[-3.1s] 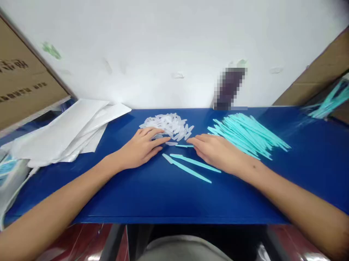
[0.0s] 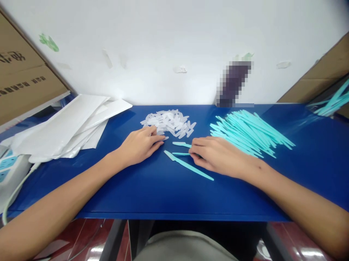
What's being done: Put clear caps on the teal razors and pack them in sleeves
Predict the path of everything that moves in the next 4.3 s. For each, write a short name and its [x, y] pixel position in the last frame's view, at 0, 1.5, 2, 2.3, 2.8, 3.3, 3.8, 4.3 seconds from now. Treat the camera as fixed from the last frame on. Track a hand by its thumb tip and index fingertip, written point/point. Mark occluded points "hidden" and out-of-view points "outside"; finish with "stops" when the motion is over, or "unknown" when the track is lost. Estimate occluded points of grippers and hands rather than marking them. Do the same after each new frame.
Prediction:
teal razor: [189, 166] [189, 166] [189, 166] [189, 166] [189, 166] [189, 166] [186, 167] [187, 177]
teal razor: [187, 154] [193, 139] [184, 145] [187, 146] [185, 147] [187, 157] [198, 163] [199, 173]
teal razor: [188, 146] [190, 157] [190, 157] [190, 157] [190, 157] [190, 157] [190, 164] [191, 173]
clear plastic cap: [178, 144] [167, 165] stops
clear plastic cap: [165, 138] [170, 139] [171, 145] [175, 145] [174, 146] [175, 149] [177, 155] [179, 163]
left hand: [162, 142]/[165, 139] [171, 139]/[171, 138] [176, 147]/[180, 143] [157, 131]/[150, 146] [172, 148]/[170, 148] [161, 136]/[163, 129] [174, 170]/[185, 153] [173, 176]/[186, 159]
right hand: [193, 154]/[196, 159] [195, 141]/[191, 142] [187, 147]/[184, 147] [190, 146]/[187, 147] [190, 148]/[183, 149] [187, 151]/[190, 152] [228, 143]/[229, 141] [221, 148]/[222, 148]

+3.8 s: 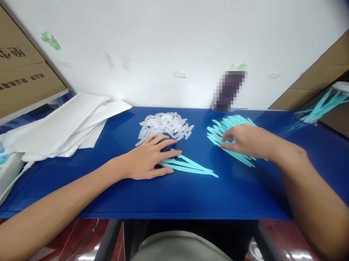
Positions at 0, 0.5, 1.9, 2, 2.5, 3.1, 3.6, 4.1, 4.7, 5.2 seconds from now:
teal razor: [184, 168] [185, 178] stops
teal razor: [195, 164] [196, 174] [191, 172] stops
teal razor: [188, 165] [188, 174] stops
teal razor: hidden [214, 146] [187, 141] [188, 140] [187, 142] [186, 140] [189, 150] [194, 160] stops
teal razor: hidden [215, 145] [194, 138] [194, 138] [193, 139] [192, 138] [192, 145] [193, 140] [190, 139] [189, 138]
teal razor: hidden [216, 145] [197, 139] [197, 138] [196, 140] [196, 139] [196, 146] [197, 140] [194, 137] [194, 136]
clear plastic cap: [175, 156] [177, 164] [173, 160] stops
clear plastic cap: hidden hidden [165, 140] [166, 140] [168, 141] [170, 140] [174, 148] [177, 157] stops
left hand: [172, 171]/[183, 154] [171, 177]/[185, 160] [165, 142]/[166, 142] [167, 142]/[168, 142] [169, 141]/[169, 142] [174, 142]/[174, 141] [152, 136]/[154, 132] [161, 144]/[162, 140] [166, 144]/[166, 142] [168, 134]/[166, 135]
right hand: [223, 145]/[225, 144] [217, 150]/[218, 151] [192, 141]/[187, 139] [193, 141]/[188, 139] [192, 142]/[187, 141] [191, 142]/[186, 140] [193, 148]/[188, 147] [194, 143]/[190, 142] [196, 139]/[190, 139] [193, 139]/[190, 143]

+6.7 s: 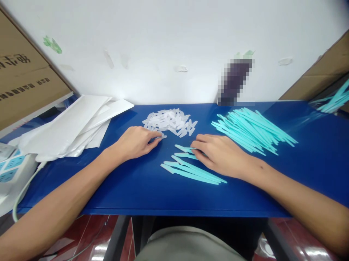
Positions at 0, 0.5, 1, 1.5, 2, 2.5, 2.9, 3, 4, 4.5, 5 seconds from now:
teal razor: [192, 151] [201, 154] stops
teal razor: [194, 149] [190, 142] [189, 142] [187, 141] [187, 141] [191, 144] [204, 155] stops
clear plastic cap: [162, 136] [169, 143] [169, 147] [172, 141] [175, 141] [182, 143] stops
left hand: [160, 139]/[162, 135] [167, 143]/[168, 142] [168, 149]/[169, 146] [168, 142]/[169, 142] [169, 142]/[173, 140] [165, 132]/[167, 125] [160, 134]/[147, 145] [159, 132]/[147, 143] [173, 146]/[184, 135] [172, 144]/[173, 146] [172, 144]/[174, 141]
right hand: [193, 150]/[196, 154] [194, 143]/[190, 143] [193, 142]/[192, 144] [193, 142]/[191, 144] [192, 141]/[189, 143] [191, 145]/[192, 149] [231, 132]/[236, 138] [231, 134]/[236, 141] [210, 134]/[214, 136] [211, 136]/[215, 138] [213, 133]/[216, 137]

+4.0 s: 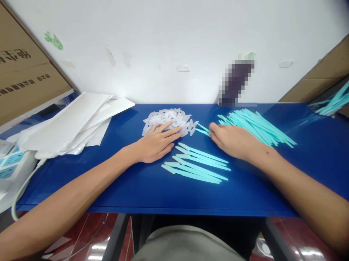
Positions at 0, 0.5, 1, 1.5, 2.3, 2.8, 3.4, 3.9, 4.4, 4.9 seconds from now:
teal razor: [207, 133] [207, 134] [210, 131] [204, 127] [194, 135] [194, 138] [202, 149] stops
teal razor: [207, 130] [209, 133] [211, 130] [205, 125] [198, 134] [195, 133] [200, 137] [194, 139] [191, 137] [203, 147]
teal razor: hidden hidden hidden [207, 123] [201, 133] [202, 131] [202, 135] [198, 136] stops
clear plastic cap: hidden [177, 138] [178, 139] [177, 138] [174, 133] [176, 136] [183, 141] [183, 141] [183, 141] hidden
clear plastic cap: hidden hidden hidden hidden hidden hidden [165, 140] [169, 141] [177, 137] [183, 141]
left hand: [174, 145]/[186, 135] [173, 143]/[174, 145] [173, 143]/[175, 141] [171, 139]/[171, 140] [170, 131]/[169, 136] [176, 134]/[173, 137] [162, 140]/[164, 138] [168, 140]/[167, 140] [178, 138]/[175, 139] [170, 138]/[177, 131]
right hand: [210, 134]/[215, 136] [211, 136]/[216, 139] [214, 133]/[217, 137] [207, 129]/[208, 133] [200, 137]/[200, 138] [199, 135]/[199, 136] [204, 140]/[209, 144] [196, 138]/[200, 144] [194, 139]/[191, 141] [200, 137]/[196, 138]

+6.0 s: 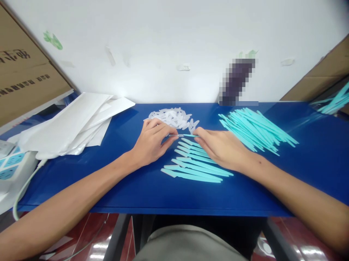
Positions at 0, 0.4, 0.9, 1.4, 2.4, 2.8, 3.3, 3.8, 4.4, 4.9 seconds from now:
teal razor: [193, 136] [197, 143] [196, 143] [204, 145] [204, 145] [204, 145] hidden hidden hidden hidden
teal razor: hidden hidden hidden hidden [211, 121] [198, 131] [195, 131] [200, 139] [202, 140] [201, 142]
clear plastic cap: [179, 136] [185, 141] [185, 139] [186, 137] [186, 137] hidden hidden hidden hidden hidden
clear plastic cap: hidden hidden [168, 132] [171, 136] [175, 133] [177, 132] [180, 134] [186, 136] [187, 136] [185, 139]
left hand: [176, 136]/[175, 137] [184, 143]/[184, 143] [167, 138]/[168, 134] [168, 138]/[169, 139] [172, 139]/[177, 137] [175, 136]/[180, 132] [178, 137]/[183, 134] [174, 144]/[179, 134] [178, 159]/[180, 151] [177, 158]/[180, 151]
right hand: [196, 139]/[196, 140] [193, 146]/[187, 138] [198, 139]/[198, 142] [230, 131]/[233, 135] [213, 123]/[212, 124] [202, 134]/[198, 133] [198, 134]/[194, 132] [200, 139]/[198, 139] [200, 140]/[197, 138] [196, 144]/[192, 142]

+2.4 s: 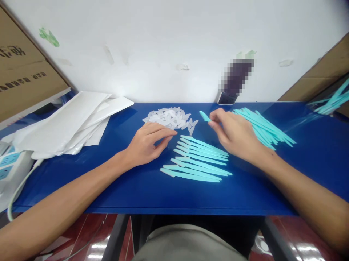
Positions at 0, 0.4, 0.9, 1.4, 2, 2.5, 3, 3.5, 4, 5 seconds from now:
teal razor: [200, 165] [200, 165] [200, 165] [200, 165] [200, 165] [200, 165] [200, 165] [200, 165] [200, 165] [189, 166]
teal razor: [200, 157] [200, 157] [200, 157] [200, 157] hidden hidden hidden hidden hidden [190, 161]
teal razor: [201, 154] hidden hidden hidden hidden hidden hidden hidden hidden [192, 158]
teal razor: [203, 150] hidden hidden hidden hidden hidden hidden hidden hidden [192, 153]
teal razor: [203, 147] hidden hidden hidden hidden hidden hidden hidden hidden [191, 151]
teal razor: [204, 144] [204, 144] hidden hidden hidden hidden hidden hidden hidden [190, 149]
teal razor: [210, 120] [198, 131] [194, 130] [199, 139] [201, 139] [200, 142] [200, 142] [200, 141] [199, 141] [187, 147]
clear plastic cap: [174, 132] [176, 131] [179, 133] [185, 135] [186, 135] [184, 138] [184, 137] [185, 137] [184, 136] hidden
left hand: [171, 138]/[176, 136] [174, 135]/[179, 131] [177, 136]/[182, 134] [173, 143]/[178, 134] [177, 158]/[179, 151] [176, 157]/[179, 150] [176, 159]/[182, 150] [177, 163]/[182, 151] [174, 181]/[184, 154] [180, 183]/[190, 145]
right hand: [212, 123]/[211, 124] [202, 134]/[197, 132] [198, 133]/[193, 132] [199, 138]/[197, 139] [199, 140]/[196, 137] [195, 143]/[191, 141] [193, 146]/[191, 141] [190, 153]/[188, 133] [189, 166]/[186, 134] [190, 184]/[179, 139]

